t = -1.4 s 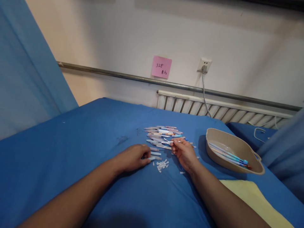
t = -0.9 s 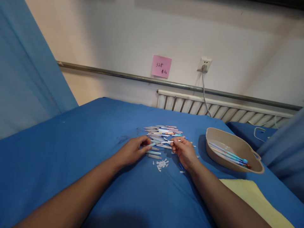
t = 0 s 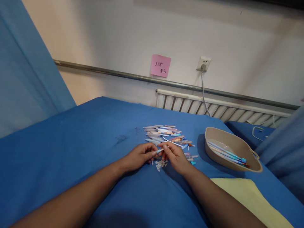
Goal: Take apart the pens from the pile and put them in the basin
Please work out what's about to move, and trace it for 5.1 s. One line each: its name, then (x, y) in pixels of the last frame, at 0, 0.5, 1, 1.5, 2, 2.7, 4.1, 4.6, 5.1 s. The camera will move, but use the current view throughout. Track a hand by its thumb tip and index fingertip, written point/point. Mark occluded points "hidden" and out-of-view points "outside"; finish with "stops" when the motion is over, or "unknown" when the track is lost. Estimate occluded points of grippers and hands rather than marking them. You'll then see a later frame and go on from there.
pale blue pen barrel: (154, 154) (156, 151) (156, 152) (154, 154) (154, 153) (154, 154) (156, 154) (159, 158) (157, 158)
white pen refill: (161, 150) (165, 142) (166, 139) (165, 140) (165, 140) (164, 140) (166, 153) hidden hidden
turquoise upper pen barrel: hidden (177, 151) (177, 151) (176, 149) (175, 149) (175, 150) (177, 152) (173, 156) (171, 158)
left hand: (159, 153)/(158, 156) (160, 150)/(160, 150) (160, 148)/(160, 150) (160, 149)/(159, 150) (160, 149)/(159, 149) (160, 149)/(159, 149) (161, 156)/(162, 155) (163, 159)/(165, 160) (165, 161)/(165, 160)
right hand: (164, 146)/(158, 147) (183, 131)/(177, 133) (195, 155)/(192, 154) (189, 154)/(186, 153) (184, 159)/(182, 157) (177, 153)/(172, 149) (175, 155)/(171, 149) (171, 160)/(167, 158) (169, 161)/(166, 160)

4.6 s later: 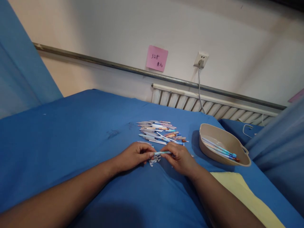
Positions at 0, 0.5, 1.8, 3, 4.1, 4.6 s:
pale blue pen barrel: (152, 154) (149, 154) (149, 151) (154, 156) (146, 137) (143, 136)
turquoise upper pen barrel: (165, 153) (164, 154) (166, 152) (166, 153) (152, 132) (149, 130)
left hand: (156, 155)/(158, 156) (157, 158)/(157, 156) (155, 155)/(153, 151) (157, 159)/(156, 162) (149, 137)/(149, 143) (147, 135)/(147, 140)
right hand: (163, 156)/(160, 154) (161, 157)/(158, 156) (164, 155)/(161, 154) (158, 158)/(158, 156) (184, 132)/(182, 134) (185, 134)/(181, 136)

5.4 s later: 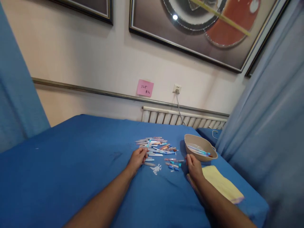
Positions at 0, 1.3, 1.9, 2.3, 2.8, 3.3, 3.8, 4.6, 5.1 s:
left hand: (148, 148)/(149, 151) (149, 148)/(150, 151) (153, 145)/(151, 149) stops
right hand: (185, 155)/(184, 161) (180, 159)/(179, 164) (154, 167)/(153, 166) (162, 158)/(161, 160) (166, 153)/(165, 156) (164, 162)/(162, 161) (162, 160)/(162, 162) (178, 150)/(177, 153) (176, 158)/(176, 159)

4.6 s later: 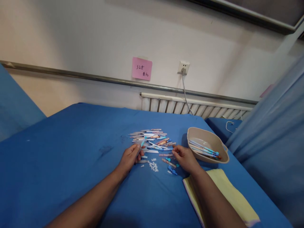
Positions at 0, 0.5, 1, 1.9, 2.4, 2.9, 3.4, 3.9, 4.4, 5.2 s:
pale blue pen barrel: (141, 148) (142, 147) (142, 147) (145, 157) (146, 156) (144, 156) (152, 162) (154, 162) (154, 163) (149, 155)
turquoise upper pen barrel: (144, 142) (145, 141) (146, 141) (155, 153) (155, 151) (151, 149) (160, 160) (161, 162) (162, 164) (152, 148)
left hand: (142, 145)/(145, 148) (143, 145)/(146, 148) (144, 145)/(146, 149) (152, 158)/(152, 156) (151, 157)/(152, 155) (151, 157)/(151, 156) (153, 164)/(153, 164) (153, 164)/(153, 165) (153, 164)/(155, 165) (158, 157)/(155, 157)
right hand: (174, 152)/(174, 154) (172, 160)/(172, 160) (171, 162)/(169, 161) (167, 156)/(166, 154) (168, 157)/(166, 156) (169, 159)/(167, 158) (167, 160)/(165, 159) (167, 160)/(165, 159) (167, 161)/(165, 159) (161, 163)/(161, 158)

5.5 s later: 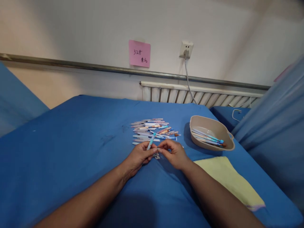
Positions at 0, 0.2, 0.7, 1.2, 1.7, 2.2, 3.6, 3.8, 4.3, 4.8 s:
pale blue pen barrel: (149, 146) (151, 148) (156, 148) (155, 149) (156, 149) (153, 145) (157, 148) stops
turquoise upper pen barrel: (153, 137) (156, 140) (163, 143) (162, 145) (163, 144) (158, 141) (164, 143) (164, 143) (162, 147) (165, 146)
round teal pen topper: hidden hidden (167, 149) (167, 149) (166, 149) (166, 149) (169, 140) (169, 140) (167, 143) (169, 144)
small white pen clicker part: (158, 148) (160, 147) (167, 141) (167, 143) hidden hidden hidden hidden hidden hidden
left hand: (158, 149)/(156, 149) (160, 151)/(159, 151) (158, 149)/(158, 157) (158, 150)/(161, 151) (158, 149)/(158, 156) (156, 146)/(157, 152) (157, 150)/(158, 155) stops
right hand: (159, 150)/(159, 149) (161, 146)/(162, 147) (168, 140)/(169, 143) (167, 142)/(168, 144) (166, 143)/(166, 143) (167, 150)/(166, 149) (170, 140)/(167, 138) (170, 141)/(167, 138) (167, 144)/(166, 143) (172, 140)/(166, 140)

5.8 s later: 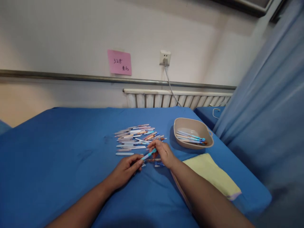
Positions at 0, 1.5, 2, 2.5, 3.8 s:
pale blue pen barrel: (144, 158) (190, 133) (193, 133) hidden hidden
turquoise upper pen barrel: (150, 154) (199, 135) (201, 134) hidden hidden
round teal pen topper: (154, 151) (203, 136) (205, 138) stops
left hand: (145, 161)/(146, 164) (190, 133)/(189, 134) (190, 130)/(192, 129) (120, 150)/(120, 148) (119, 151)/(120, 149)

